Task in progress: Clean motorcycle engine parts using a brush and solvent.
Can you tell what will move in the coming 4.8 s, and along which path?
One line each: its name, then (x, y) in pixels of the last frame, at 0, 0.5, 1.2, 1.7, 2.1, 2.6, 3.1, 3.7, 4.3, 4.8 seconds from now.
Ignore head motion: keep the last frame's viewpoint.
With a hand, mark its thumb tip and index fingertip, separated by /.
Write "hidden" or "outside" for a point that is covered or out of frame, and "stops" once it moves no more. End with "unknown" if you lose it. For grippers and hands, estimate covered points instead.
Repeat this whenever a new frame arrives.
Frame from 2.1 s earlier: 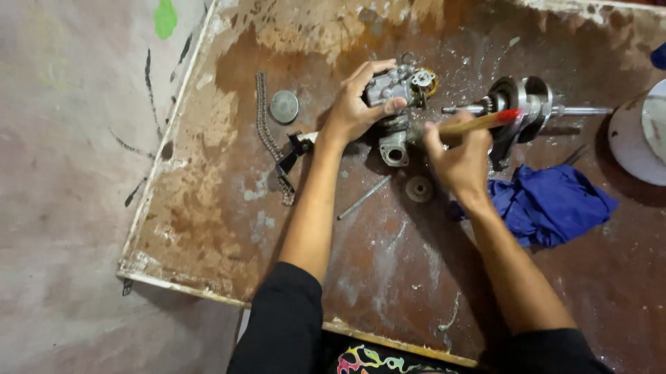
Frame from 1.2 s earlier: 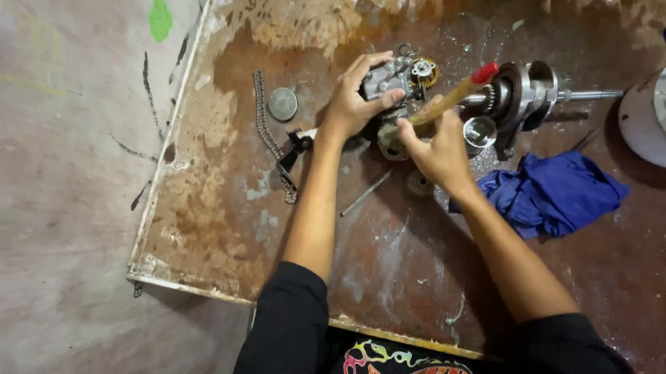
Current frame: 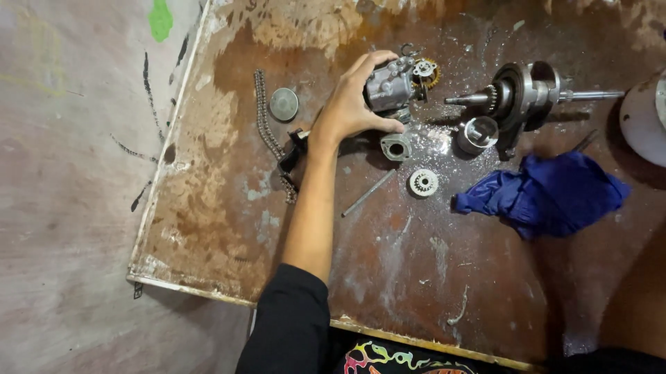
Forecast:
wooden paintbrush with red tip: hidden hidden hidden hidden (462, 131) (462, 138) (469, 133) (429, 150) (465, 130) (483, 93)
left hand: (403, 134)/(395, 55) (406, 134)/(393, 50) (407, 132)/(394, 49) (403, 133)/(390, 55) (401, 128)/(394, 55) (399, 121)/(391, 58) (400, 120)/(392, 59) (398, 121)/(394, 57) stops

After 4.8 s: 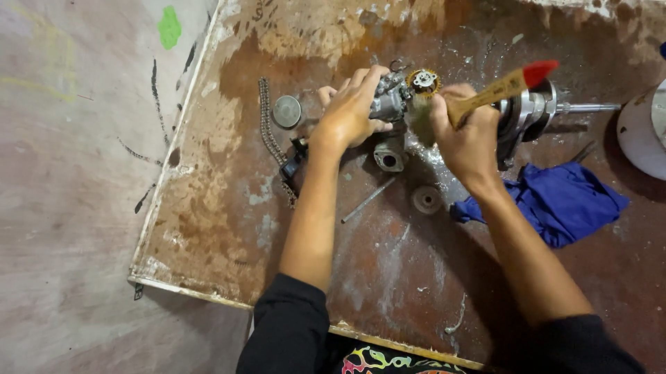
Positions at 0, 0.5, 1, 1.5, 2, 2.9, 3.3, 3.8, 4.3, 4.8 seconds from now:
wooden paintbrush with red tip: (477, 101) (469, 132) (422, 178) (483, 93) (431, 94) (410, 101) (416, 78) (499, 81) (493, 82) (470, 102)
gray metal carburetor with intake elbow: (389, 111) (388, 123) (389, 118) (399, 114) (392, 123) (395, 130) (398, 129) stops
left hand: (393, 131)/(387, 72) (376, 150)/(363, 75) (386, 126)/(391, 87) (395, 125)/(403, 81) (392, 136)/(405, 91) (390, 140)/(402, 94) (392, 140)/(393, 97) (393, 132)/(401, 97) (399, 138)/(411, 103) (395, 134)/(405, 98)
right hand: (434, 108)/(429, 112) (434, 126)/(432, 125) (395, 172)/(399, 167) (442, 93)/(439, 96) (393, 106)/(398, 103) (388, 84)/(407, 92) (397, 82)/(410, 79) (471, 76)/(485, 97) (458, 73)/(453, 90) (447, 100)/(457, 113)

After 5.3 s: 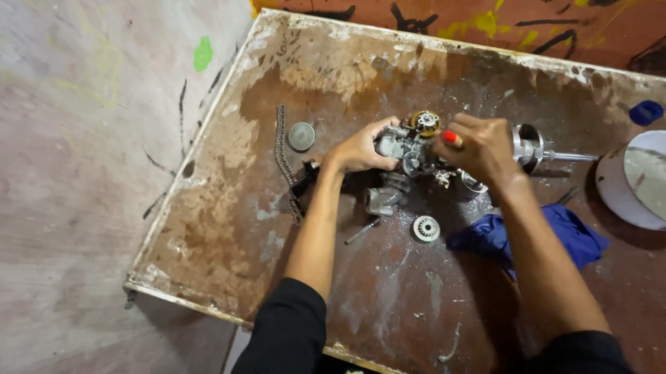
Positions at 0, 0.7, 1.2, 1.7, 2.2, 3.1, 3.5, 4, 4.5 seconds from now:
wooden paintbrush with red tip: (445, 143) (437, 90) (450, 76) (491, 119) (479, 129) (473, 124) (472, 118) (414, 146) (450, 125)
gray metal carburetor with intake elbow: (399, 159) (400, 162) (396, 165) (398, 161) (398, 154) (393, 151) (393, 148) (384, 148) (394, 151)
left hand: (395, 166)/(406, 133) (393, 169)/(408, 127) (393, 170)/(393, 135) (392, 164)/(406, 132) (392, 161)/(401, 124) (387, 156)/(395, 123) (389, 159)/(398, 123) (393, 152)/(393, 125) (387, 158)/(391, 114)
right hand: (439, 132)/(450, 139) (413, 96)/(425, 104) (418, 91)/(428, 100) (466, 122)/(470, 147) (451, 133)/(451, 147) (458, 113)/(454, 127) (443, 111)/(444, 116) (389, 143)/(396, 141) (432, 116)/(436, 121)

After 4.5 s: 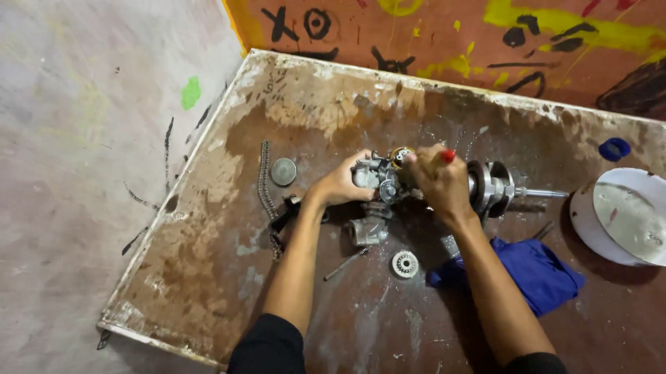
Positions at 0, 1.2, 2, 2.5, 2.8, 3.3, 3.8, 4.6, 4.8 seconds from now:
wooden paintbrush with red tip: (429, 166) (413, 167) (424, 166) (431, 139) (628, 144) (646, 195) (638, 189) (626, 185) (624, 189)
left hand: (372, 196)/(374, 154) (375, 200)/(377, 164) (374, 201)/(381, 168) (375, 201)/(382, 170) (378, 201)/(383, 170) (383, 198)/(386, 169) (381, 198)/(384, 164) (377, 198)/(379, 163) (378, 200)/(382, 172)
right hand: (411, 158)/(415, 162) (391, 176)/(399, 178) (410, 169)/(420, 187) (421, 143)/(419, 158) (605, 143)/(597, 149) (627, 191)/(632, 198) (597, 195)/(613, 205) (588, 199)/(599, 201) (590, 202)/(599, 201)

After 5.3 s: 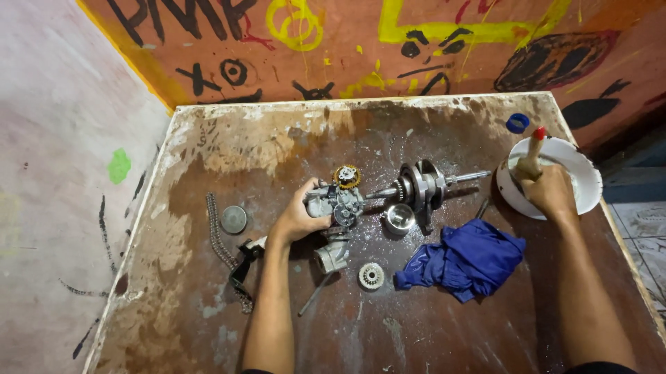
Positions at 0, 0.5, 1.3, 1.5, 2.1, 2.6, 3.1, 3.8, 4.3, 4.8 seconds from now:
wooden paintbrush with red tip: (531, 161) (549, 151) (361, 168) (385, 166) (367, 173) (371, 159) (366, 178) (404, 183) (353, 249) (322, 290)
left hand: (331, 221)/(329, 191) (330, 220)/(326, 187) (327, 220)/(324, 184) (327, 219)/(327, 184) (331, 217)/(328, 186) (330, 216)/(322, 178) (332, 210)/(324, 186) (332, 210)/(324, 186) stops
right hand: (517, 176)/(521, 174) (528, 158)/(536, 164) (349, 180)/(352, 175) (352, 174)/(356, 173) (355, 173)/(359, 183) (361, 159)/(366, 173) (345, 179)/(348, 191) (376, 189)/(374, 196) (340, 235)/(340, 229) (321, 266)/(323, 255)

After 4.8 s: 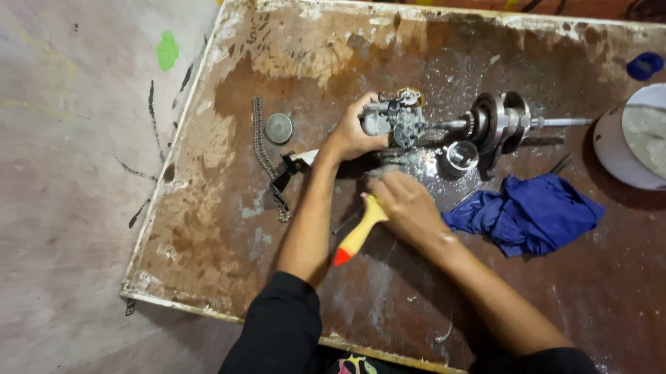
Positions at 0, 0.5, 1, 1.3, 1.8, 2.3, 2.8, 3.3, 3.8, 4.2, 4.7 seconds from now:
wooden paintbrush with red tip: (368, 218) (427, 176) (386, 189) (365, 195) (362, 203) (435, 128) (584, 88) (625, 86) outside (659, 128) (654, 130)
left hand: (390, 141)/(384, 112) (387, 140)/(381, 112) (385, 140)/(383, 102) (382, 137)/(380, 99) (379, 140)/(376, 98) (387, 133)/(386, 90) (430, 137)/(457, 114) (486, 154)/(479, 87) (495, 164)/(488, 118) (492, 165)/(489, 117) (397, 161)/(352, 137)
right hand: (372, 194)/(376, 184) (401, 184)/(403, 187) (378, 197)/(378, 179) (364, 182)/(374, 173) (367, 205)/(366, 191) (416, 142)/(422, 150) (545, 84)/(551, 70) (587, 86)/(584, 85) outside (651, 131)/(657, 124) (647, 134)/(651, 141)

